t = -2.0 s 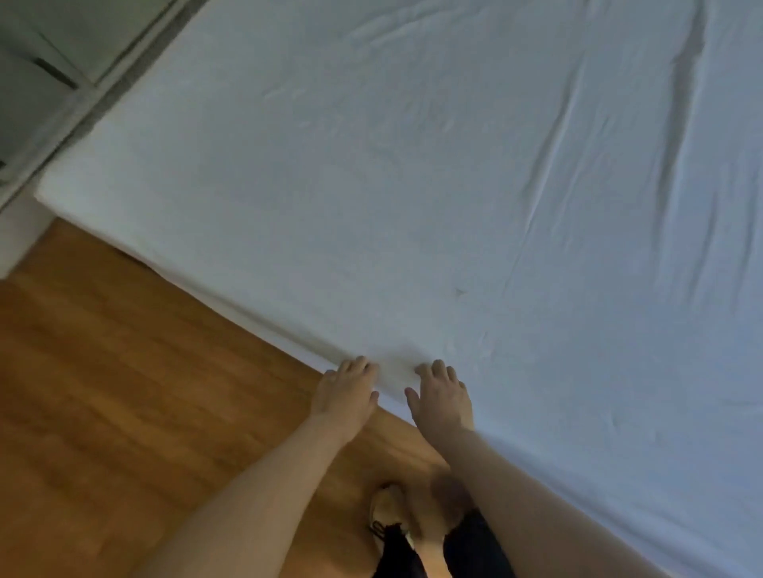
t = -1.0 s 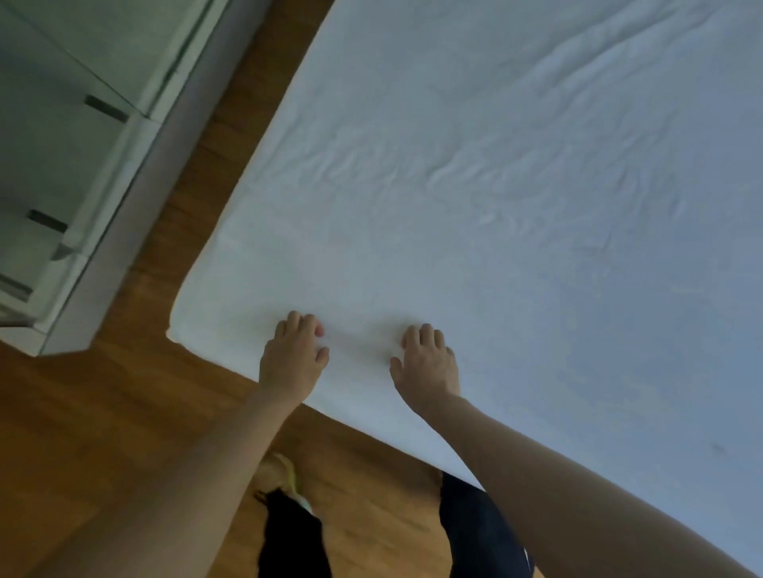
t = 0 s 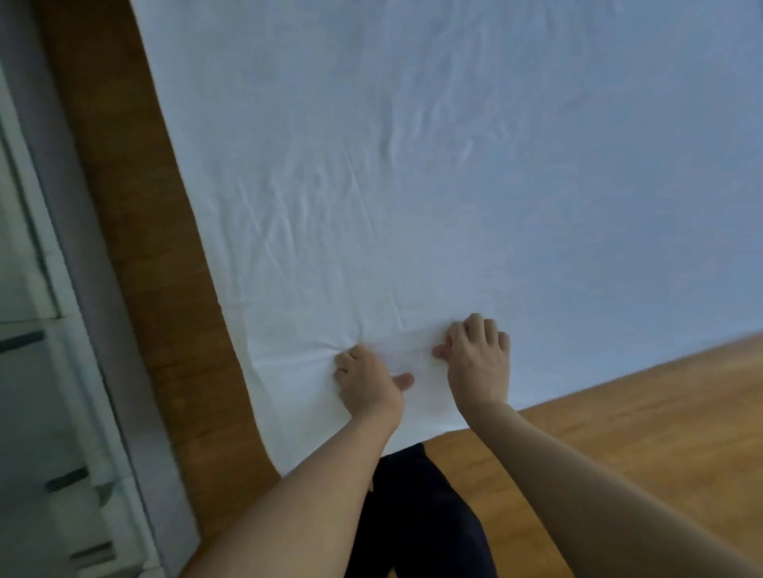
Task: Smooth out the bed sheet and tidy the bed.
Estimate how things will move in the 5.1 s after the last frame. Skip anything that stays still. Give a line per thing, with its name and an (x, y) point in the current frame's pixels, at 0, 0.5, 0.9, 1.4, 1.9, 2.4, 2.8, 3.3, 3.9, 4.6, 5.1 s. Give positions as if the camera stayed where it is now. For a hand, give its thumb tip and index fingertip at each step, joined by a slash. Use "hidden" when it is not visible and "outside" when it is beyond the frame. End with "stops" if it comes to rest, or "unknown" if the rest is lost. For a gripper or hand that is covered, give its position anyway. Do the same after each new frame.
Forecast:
white bed sheet: (453, 143) (466, 149) (437, 184) outside outside outside outside outside outside outside outside
left hand: (409, 376)/(362, 358) (336, 372)/(262, 367) (312, 374)/(266, 373) (311, 378)/(283, 336) (278, 224)/(251, 159) (189, 106)/(166, 50) (192, 31)/outside outside outside outside outside
right hand: (452, 344)/(462, 347) (407, 393)/(440, 442) (370, 393)/(403, 434) (381, 380)/(400, 433) (286, 233)/(324, 245) (250, 150)/(284, 163) (183, 113)/(230, 113) (202, 103)/(201, 112) (224, 83)/(230, 99) (183, 80)/(181, 86) (212, 134)/(184, 125)

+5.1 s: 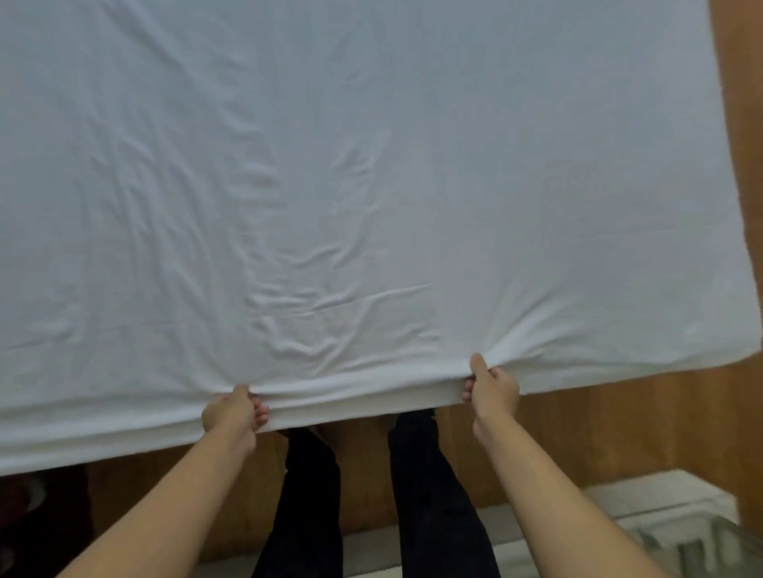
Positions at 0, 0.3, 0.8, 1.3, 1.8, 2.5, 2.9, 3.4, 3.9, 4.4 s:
white bed sheet: (322, 155) (358, 157) (391, 176) (395, 175) (386, 189) (347, 168) (269, 103) outside stops
left hand: (242, 389)/(250, 398) (286, 386)/(299, 401) (350, 375)/(377, 386) (357, 398)/(376, 420) (353, 425)/(362, 437) (315, 403)/(319, 422) (239, 376)/(243, 393) (152, 296)/(136, 304) outside outside
right hand: (477, 359)/(472, 381) (507, 350)/(483, 372) (580, 354)/(574, 362) (585, 357)/(572, 380) (584, 381)/(569, 390) (517, 341)/(506, 379) (355, 337)/(357, 374) (196, 286)/(204, 296) outside outside

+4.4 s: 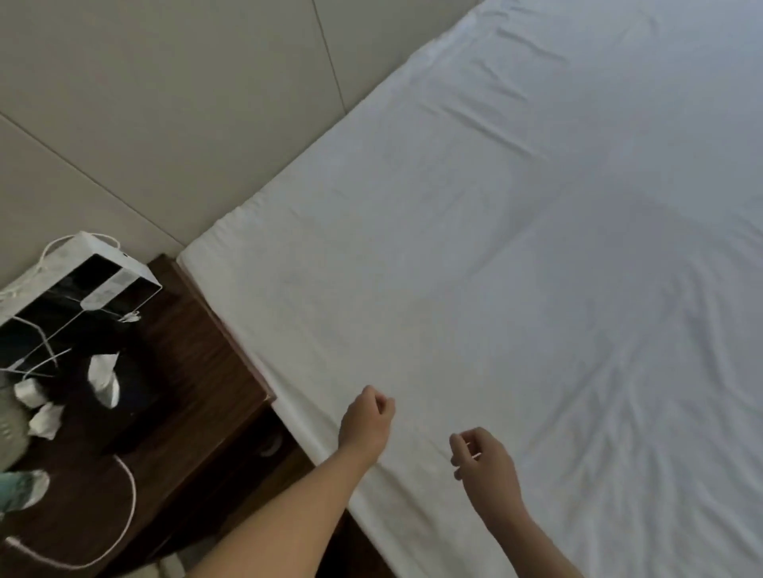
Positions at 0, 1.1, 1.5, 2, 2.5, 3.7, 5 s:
white bed sheet: (548, 238) (485, 311) (484, 323) (482, 312) (465, 317) (529, 371) (703, 505)
left hand: (391, 396)/(385, 406) (325, 396)/(326, 408) (305, 412)/(315, 415) (283, 453)/(289, 437) (308, 444)/(316, 443) (424, 550)/(396, 577) outside
right hand: (454, 438)/(453, 450) (386, 443)/(377, 464) (374, 467)/(371, 464) (352, 513)/(343, 511) (318, 527)/(334, 508) outside outside

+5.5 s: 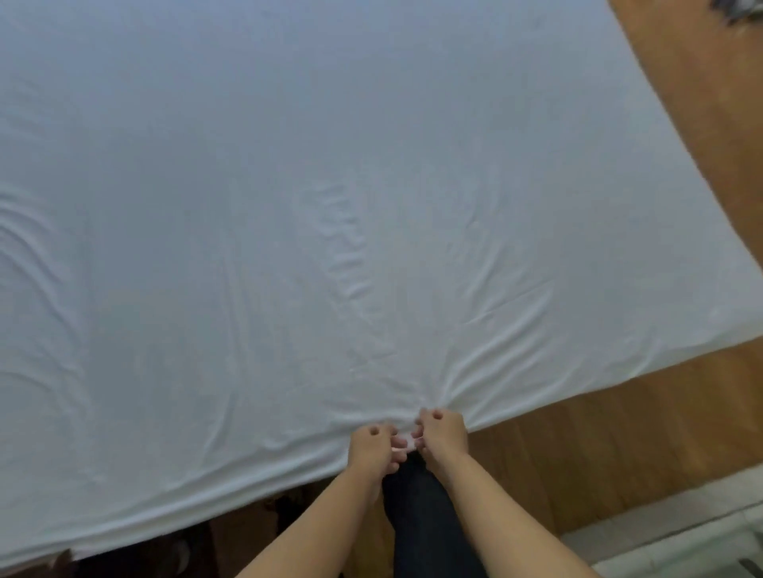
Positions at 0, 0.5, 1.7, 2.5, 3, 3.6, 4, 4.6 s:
white bed sheet: (322, 203) (295, 165) stops
left hand: (388, 428)/(398, 436) (139, 410)/(153, 423) outside outside outside outside outside outside
right hand: (424, 416)/(414, 427) (172, 391)/(159, 420) outside unknown

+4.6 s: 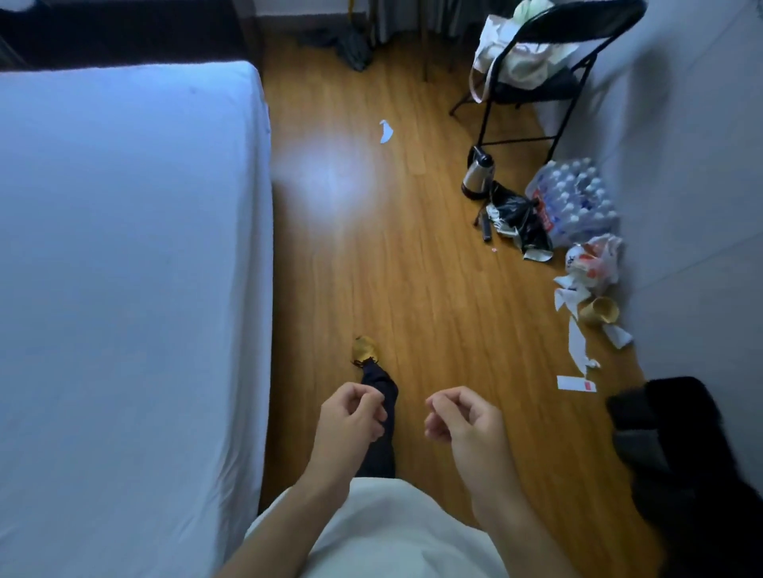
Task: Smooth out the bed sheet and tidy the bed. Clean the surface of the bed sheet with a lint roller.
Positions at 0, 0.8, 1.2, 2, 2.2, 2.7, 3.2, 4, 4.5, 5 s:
left hand: (377, 393)/(386, 400) (348, 86)/(356, 89) outside outside outside outside outside outside outside outside
right hand: (437, 399)/(426, 410) (389, 64)/(383, 70) outside outside outside outside outside outside outside outside

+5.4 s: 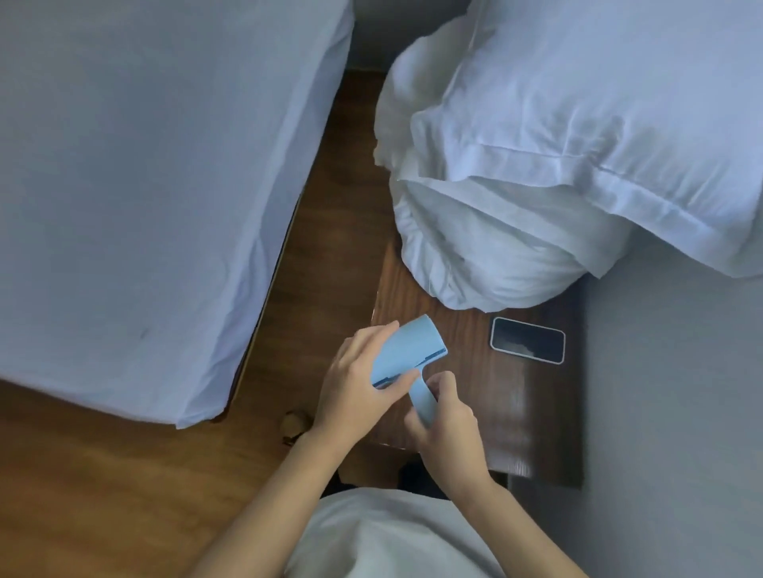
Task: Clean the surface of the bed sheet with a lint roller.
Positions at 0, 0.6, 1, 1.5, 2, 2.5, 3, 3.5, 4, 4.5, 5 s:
light blue lint roller: (410, 360) (200, 324) (182, 290) (226, 126) (271, 35) outside outside outside outside outside outside
left hand: (416, 370)/(396, 324) (171, 291)/(186, 290) (161, 259)/(171, 262) (205, 106)/(219, 103) (244, 15)/(254, 16) outside outside outside outside (310, 28)/(274, 25) (310, 31)/(275, 28)
right hand: (412, 411)/(423, 397) (202, 367)/(209, 348) (181, 325)/(184, 305) (220, 138)/(224, 156) (279, 42)/(261, 56) outside outside outside outside outside outside

